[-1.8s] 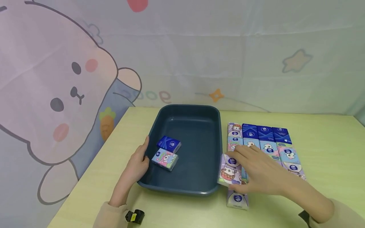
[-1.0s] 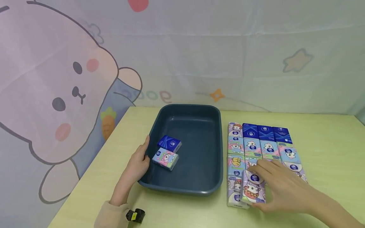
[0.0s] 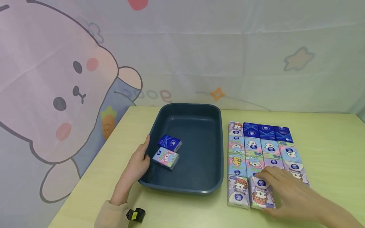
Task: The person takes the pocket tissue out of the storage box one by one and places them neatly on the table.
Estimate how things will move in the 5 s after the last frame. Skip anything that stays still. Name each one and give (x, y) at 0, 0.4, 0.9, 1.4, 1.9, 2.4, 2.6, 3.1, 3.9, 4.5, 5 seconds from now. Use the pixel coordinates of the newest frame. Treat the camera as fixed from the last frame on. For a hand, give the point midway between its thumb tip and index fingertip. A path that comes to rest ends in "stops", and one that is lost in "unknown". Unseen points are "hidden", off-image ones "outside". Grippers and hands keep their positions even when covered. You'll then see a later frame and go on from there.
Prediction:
right hand: (250, 188) (248, 188) (249, 189) (248, 189) (248, 189) (248, 189) (247, 189) (245, 185) (236, 170) (214, 161) (198, 155)

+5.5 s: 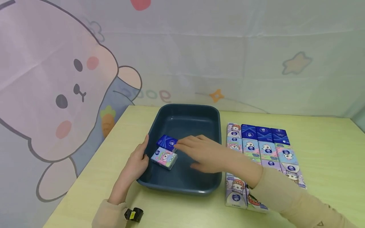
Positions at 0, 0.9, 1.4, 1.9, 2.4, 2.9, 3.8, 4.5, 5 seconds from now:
light blue and pink cartoon tissue pack: (164, 158) (164, 158) (161, 159) (163, 161) (172, 163) (188, 158) (208, 163) (224, 171) (241, 174)
right hand: (181, 154) (164, 153) (161, 157) (162, 159) (169, 161) (183, 156) (201, 159) (214, 166) (229, 169)

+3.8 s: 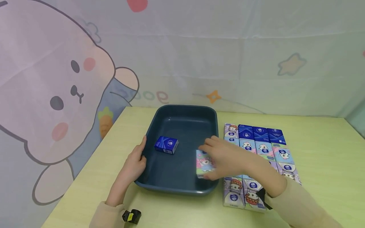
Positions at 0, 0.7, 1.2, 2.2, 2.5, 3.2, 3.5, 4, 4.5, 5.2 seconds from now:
light blue and pink cartoon tissue pack: (206, 163) (221, 171) (239, 174) (278, 195) (278, 196) (277, 197) stops
right hand: (199, 159) (212, 166) (226, 169) (262, 189) (262, 189) (260, 191) (261, 191) (258, 190) (251, 170) (219, 149)

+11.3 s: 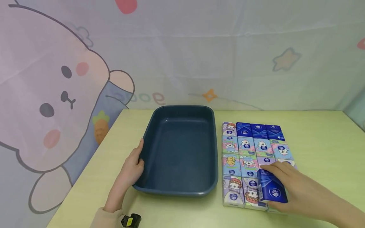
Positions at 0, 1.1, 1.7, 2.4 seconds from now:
dark blue tissue pack: (273, 187) (305, 202) (300, 199) (300, 199)
right hand: (255, 180) (285, 196) (279, 193) (279, 192)

